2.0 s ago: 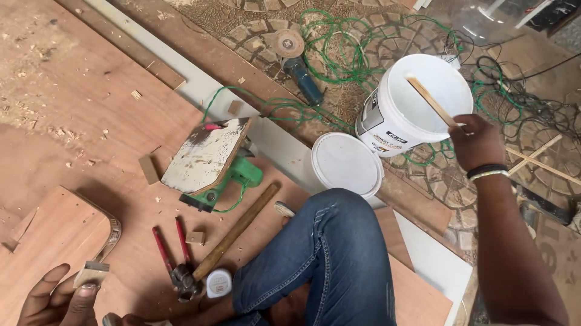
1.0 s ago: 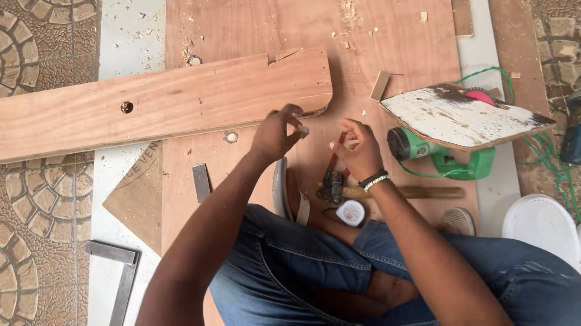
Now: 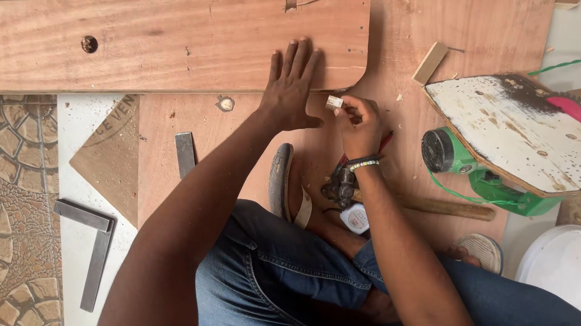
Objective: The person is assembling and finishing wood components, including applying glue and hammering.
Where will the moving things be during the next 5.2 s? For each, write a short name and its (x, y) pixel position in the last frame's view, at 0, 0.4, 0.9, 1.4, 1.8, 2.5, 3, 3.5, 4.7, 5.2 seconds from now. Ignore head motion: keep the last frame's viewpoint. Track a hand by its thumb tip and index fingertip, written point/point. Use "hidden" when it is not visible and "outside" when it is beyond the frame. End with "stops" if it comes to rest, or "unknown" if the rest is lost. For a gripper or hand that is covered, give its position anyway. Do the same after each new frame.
left hand: (316, 126)/(317, 49) (318, 131)/(322, 50) (319, 129)/(321, 50) (318, 129)/(320, 53) (316, 129)/(320, 55) (319, 128)/(318, 57) (317, 127)/(318, 59) (331, 98)/(316, 59) (337, 97)/(323, 50) (340, 99)/(322, 50)
right hand: (337, 110)/(344, 99) (337, 101)/(344, 93) (335, 99)/(343, 92) (335, 99)/(340, 96) (336, 100)/(340, 97) (338, 94)/(338, 95) (340, 90)/(343, 95) (339, 92)/(342, 97) (378, 184)/(378, 183) (370, 188)/(369, 187)

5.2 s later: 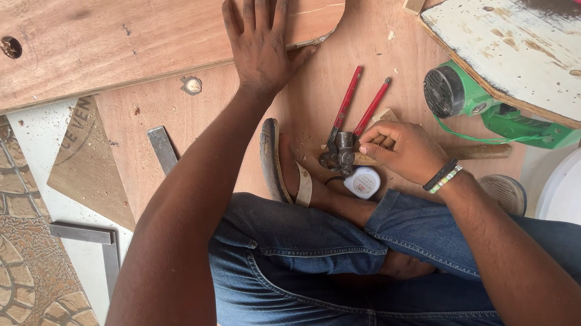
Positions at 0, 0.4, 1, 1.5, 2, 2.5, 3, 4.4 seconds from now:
ball-peen hammer with wooden handle: (365, 158) (365, 158) (365, 158) (365, 158) (365, 158) (365, 158) (365, 158) (390, 62)
small metal nail: hidden hidden outside outside outside outside outside (314, 8)
left hand: (314, 48)/outside (313, 59)/outside (441, 122)/(435, 79) (396, 180)/(373, 190) (443, 223)/(447, 184) outside outside (316, 9)/(313, 6)
right hand: (363, 150)/(362, 147) (365, 154)/(367, 150) (391, 234)/(396, 175) (443, 257)/(417, 261) (450, 202)/(428, 201) (489, 238)/(464, 240) (401, 218)/(388, 201) (405, 114)/(393, 91)

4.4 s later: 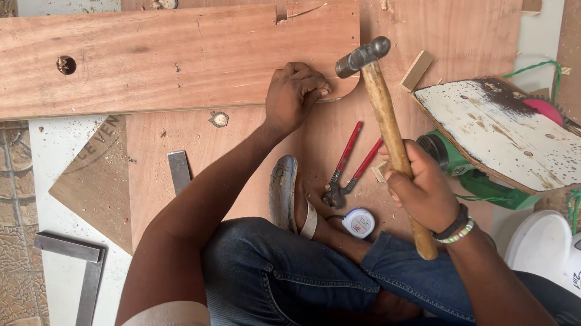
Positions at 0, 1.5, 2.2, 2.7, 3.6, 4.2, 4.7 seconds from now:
ball-peen hammer with wooden handle: (390, 136) (363, 145) (380, 150) (389, 175) (398, 128) (425, 137) (428, 143)
small metal nail: (326, 90) (318, 91) (324, 92) (313, 97) stops
left hand: (326, 90)/(324, 87) (320, 93)/(321, 90) (323, 92)/(320, 77) (315, 121)/(299, 45) (310, 124)/(295, 48) (311, 121)/(296, 46) (313, 114)/(294, 46)
right hand: (389, 173)/(381, 155) (366, 172)/(365, 153) (374, 181)/(368, 158) (386, 201)/(377, 178) (371, 174)/(372, 169) (378, 171)/(379, 166) (376, 168)/(376, 165)

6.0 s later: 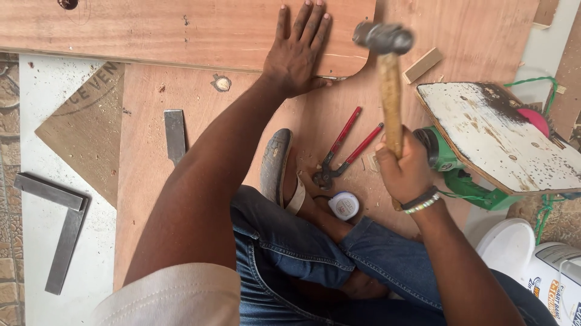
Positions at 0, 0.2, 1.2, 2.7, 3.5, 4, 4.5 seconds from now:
ball-peen hammer with wooden handle: (392, 109) (380, 130) (399, 163) (404, 115) (428, 86) (434, 82) (468, 159)
left hand: (332, 86)/(326, 14) (333, 87)/(325, 11) (331, 76)/(326, 8) (294, 70)/(333, 4) (296, 65)/(332, 1) (297, 62)/outside (307, 68)/outside
right hand: (376, 143)/(381, 142) (375, 146)/(381, 148) (382, 172)/(385, 176) (423, 109)/(423, 106) (423, 93)/(423, 90) (430, 80)/(431, 78) (463, 175)/(470, 152)

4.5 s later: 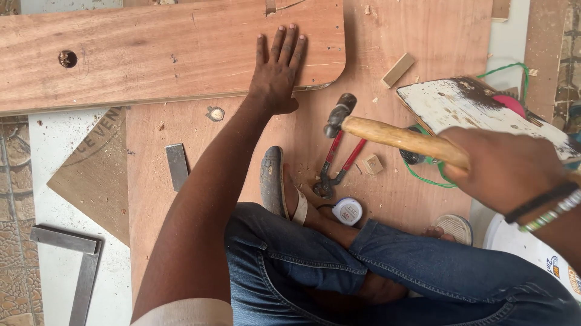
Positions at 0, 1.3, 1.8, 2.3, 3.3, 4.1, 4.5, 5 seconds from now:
long rounded wooden panel with one white face: (172, 54) (172, 54) (140, 50) (122, 63) (123, 57) (197, 85) (180, 83) (121, 120)
ball-peen hammer with wooden handle: (436, 149) (371, 83) stops
small glue-coated wooden block: hidden hidden hidden (304, 94) (308, 26) hidden hidden hidden
left hand: (285, 101)/(300, 34) (245, 109)/(236, 50) (240, 105)/(235, 61) (221, 106)/(236, 46) (249, 50)/(232, 28) (307, 67)/(294, 53) (314, 63)/(305, 51) (298, 114)/(273, 75)
right hand: (443, 168)/(445, 146) (354, 79)/(366, 65) (334, 52)/(326, 69) (337, 44)/(326, 77) (334, 46)/(332, 60) (362, 157)/(366, 160) (342, 175)/(346, 177) (342, 203)/(344, 200)

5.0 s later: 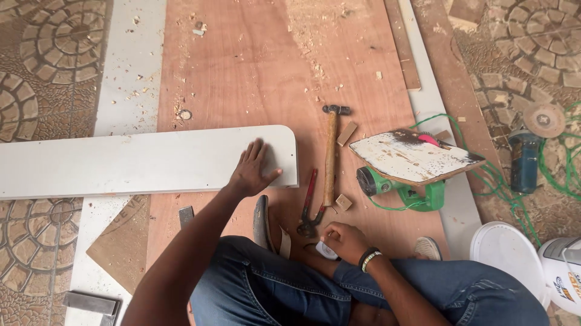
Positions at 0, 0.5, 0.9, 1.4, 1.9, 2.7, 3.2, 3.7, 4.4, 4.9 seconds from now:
long rounded wooden panel with one white face: (150, 162) (150, 162) (150, 162) (150, 162) (150, 162) (115, 182) (191, 171) (183, 159) (164, 172) (153, 198)
left hand: (279, 169)/(261, 146) outside/(172, 323) outside outside outside outside (146, 257)/(135, 252) unknown
right hand: (324, 238)/(327, 237) (313, 151)/(312, 154) unknown

